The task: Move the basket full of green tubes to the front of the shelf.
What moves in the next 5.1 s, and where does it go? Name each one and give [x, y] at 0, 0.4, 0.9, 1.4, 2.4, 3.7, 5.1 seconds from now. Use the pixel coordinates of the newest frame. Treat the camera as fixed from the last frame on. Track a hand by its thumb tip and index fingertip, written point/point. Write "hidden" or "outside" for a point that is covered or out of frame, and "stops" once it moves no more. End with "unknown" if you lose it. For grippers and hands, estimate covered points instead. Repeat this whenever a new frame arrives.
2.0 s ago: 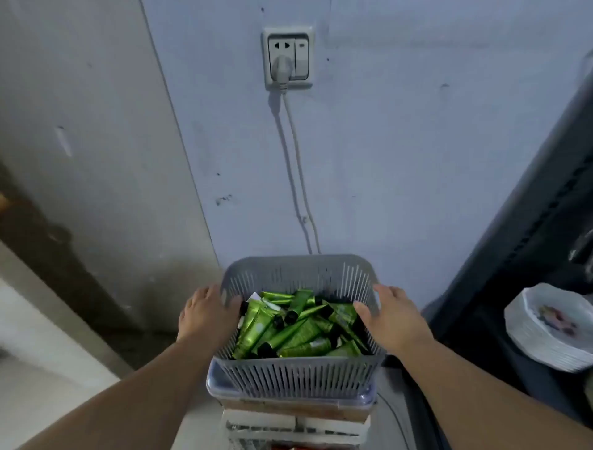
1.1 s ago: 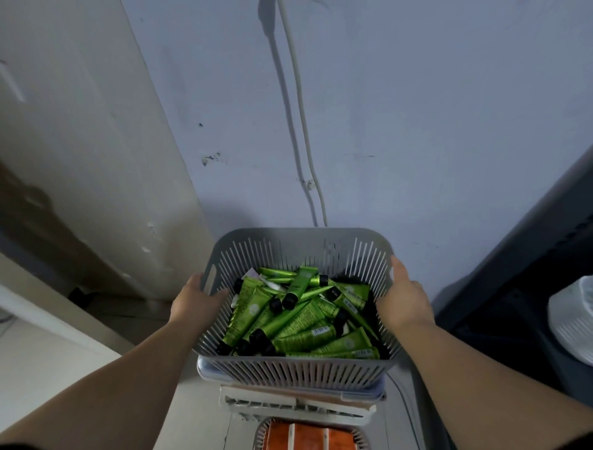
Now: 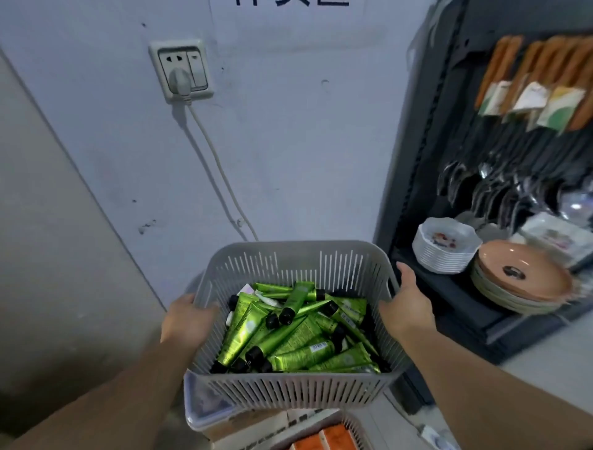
gray slotted plastic basket: [298, 325] [360, 366] outside hidden outside outside outside
left hand: [215, 303]/[212, 306] [280, 297]/[274, 296] [518, 364]/[493, 344] outside outside outside outside
right hand: [385, 300]/[402, 261] [497, 388]/[529, 342] outside unknown

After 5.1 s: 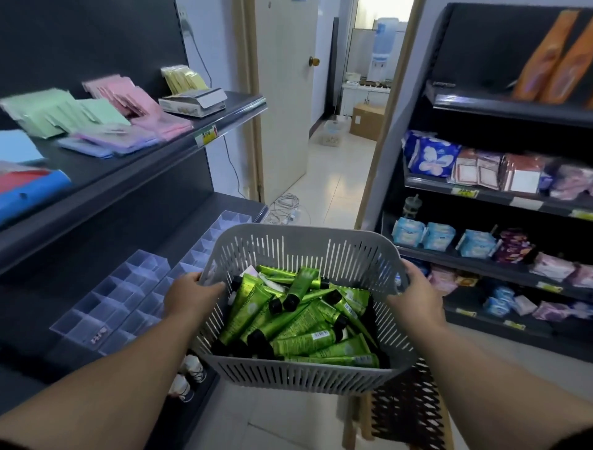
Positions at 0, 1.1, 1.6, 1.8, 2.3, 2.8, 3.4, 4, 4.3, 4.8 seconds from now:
gray slotted plastic basket: [304, 309] [318, 224] [309, 203] [309, 202] [305, 207] [298, 228] [276, 272] [260, 326] [260, 336] [261, 337]
left hand: [226, 281]/[217, 279] [267, 214]/[261, 219] [260, 195]/[256, 199] [259, 194]/[256, 199] [266, 206]/[259, 216] [267, 239]/[266, 243] [246, 298]/[250, 302] [233, 358]/[238, 363] [235, 367]/[242, 372] [229, 366]/[235, 374]
right hand: [386, 293]/[396, 257] [365, 202]/[366, 182] [349, 179]/[349, 172] [346, 176]/[345, 170] [331, 180]/[330, 177] [315, 199]/[317, 200] [289, 235]/[291, 235] [270, 287]/[274, 286] [268, 293]/[275, 294] [268, 295]/[274, 297]

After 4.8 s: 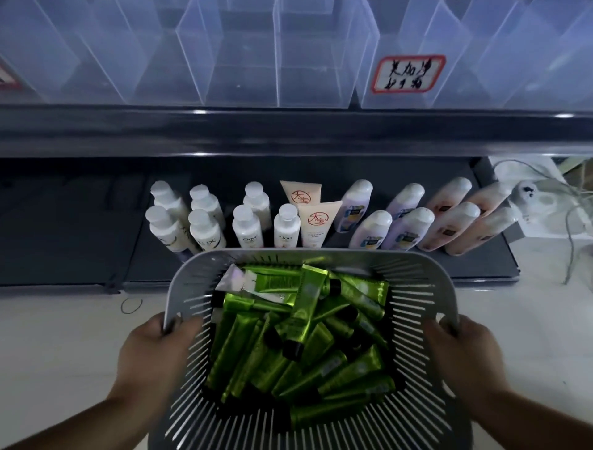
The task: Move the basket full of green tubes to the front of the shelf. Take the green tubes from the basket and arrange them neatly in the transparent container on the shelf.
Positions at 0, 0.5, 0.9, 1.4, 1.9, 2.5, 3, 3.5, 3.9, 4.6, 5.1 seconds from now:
gray slotted plastic basket: [310, 353] [314, 370] [316, 432] outside [308, 391] [303, 364] stops
left hand: [196, 315]/[185, 340] [190, 324]/[181, 350] [141, 377]/[134, 410] [120, 428]/outside [197, 362]/[185, 378] [221, 342]/[211, 346] [227, 342]/[213, 337] [237, 363]/[211, 331] [209, 410]/[155, 315] [241, 331]/[216, 275] [281, 348]/[271, 319]
right hand: [427, 321]/[434, 345] [431, 316]/[437, 339] [478, 366]/[483, 400] [484, 404]/[488, 438] [399, 355]/[412, 364] [376, 341]/[393, 333] [371, 351]/[394, 325] [353, 367]/[369, 297] [319, 392]/[347, 281] [318, 346]/[333, 273] [305, 346]/[310, 302]

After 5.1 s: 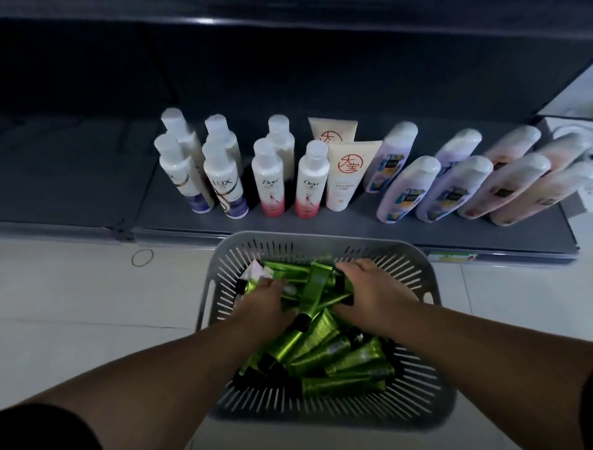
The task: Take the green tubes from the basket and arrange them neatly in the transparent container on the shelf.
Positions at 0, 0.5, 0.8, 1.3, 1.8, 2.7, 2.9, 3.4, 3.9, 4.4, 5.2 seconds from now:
green tube with black cap: [312, 292] [313, 285] [319, 277] [313, 290] [312, 290] [361, 254] [457, 166] hidden hidden hidden hidden
green tube with black cap: hidden hidden hidden hidden [256, 293] [225, 270] [108, 234] hidden hidden hidden hidden
left hand: [298, 307]/[288, 277] [301, 306]/[299, 271] [313, 316]/[309, 276] [264, 307]/[269, 278] [254, 309]/[269, 290] [209, 230]/[236, 179] [96, 150]/[132, 32] unknown
right hand: [327, 304]/[334, 259] [323, 300]/[335, 264] [310, 269]/[326, 261] [307, 277]/[325, 256] [305, 276]/[324, 252] [376, 202]/[376, 195] [490, 72]/[476, 31] unknown

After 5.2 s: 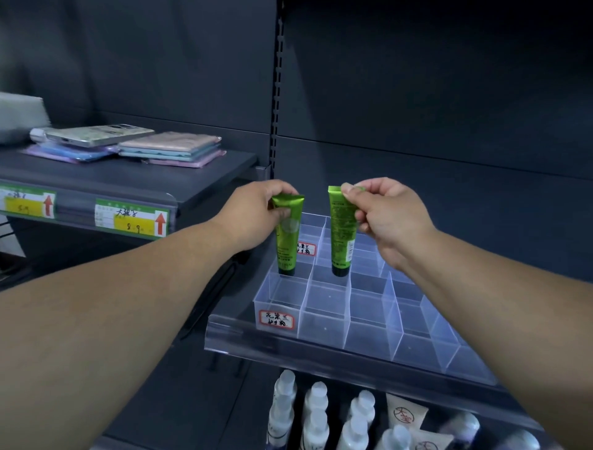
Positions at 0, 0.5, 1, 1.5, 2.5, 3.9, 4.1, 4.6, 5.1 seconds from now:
green tube with black cap: [342, 229] [344, 195] [349, 208] [343, 214] [341, 219] [313, 201] [314, 203] [298, 214] [302, 216]
green tube with black cap: [287, 234] [294, 194] [307, 198] [305, 210] [304, 215] [301, 205] [300, 205] [302, 185] [302, 185]
left hand: [288, 210]/[300, 199] [289, 174]/[299, 163] [299, 179]/[308, 174] [302, 187]/[312, 183] [307, 234]/[294, 207] [298, 198]/[301, 196] [297, 199]/[300, 197] [299, 231]/[299, 213] [297, 235]/[291, 204]
right hand: [340, 186]/[352, 191] [349, 162]/[357, 168] [354, 183]/[358, 186] [347, 186]/[352, 189] [345, 207]/[345, 201] [312, 177]/[330, 171] [310, 183]/[327, 175] [300, 211]/[309, 194] [334, 236]/[333, 234]

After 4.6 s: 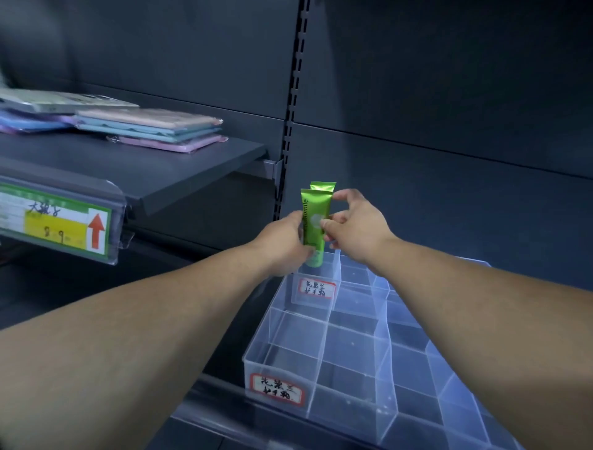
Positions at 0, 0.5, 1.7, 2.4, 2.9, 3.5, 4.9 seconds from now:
left hand: [314, 247]/[315, 223] [311, 252]/[305, 210] [333, 249]/[301, 217] outside outside outside outside
right hand: [318, 220]/[329, 199] [360, 257]/[359, 254] [375, 277]/[373, 259] outside outside outside outside

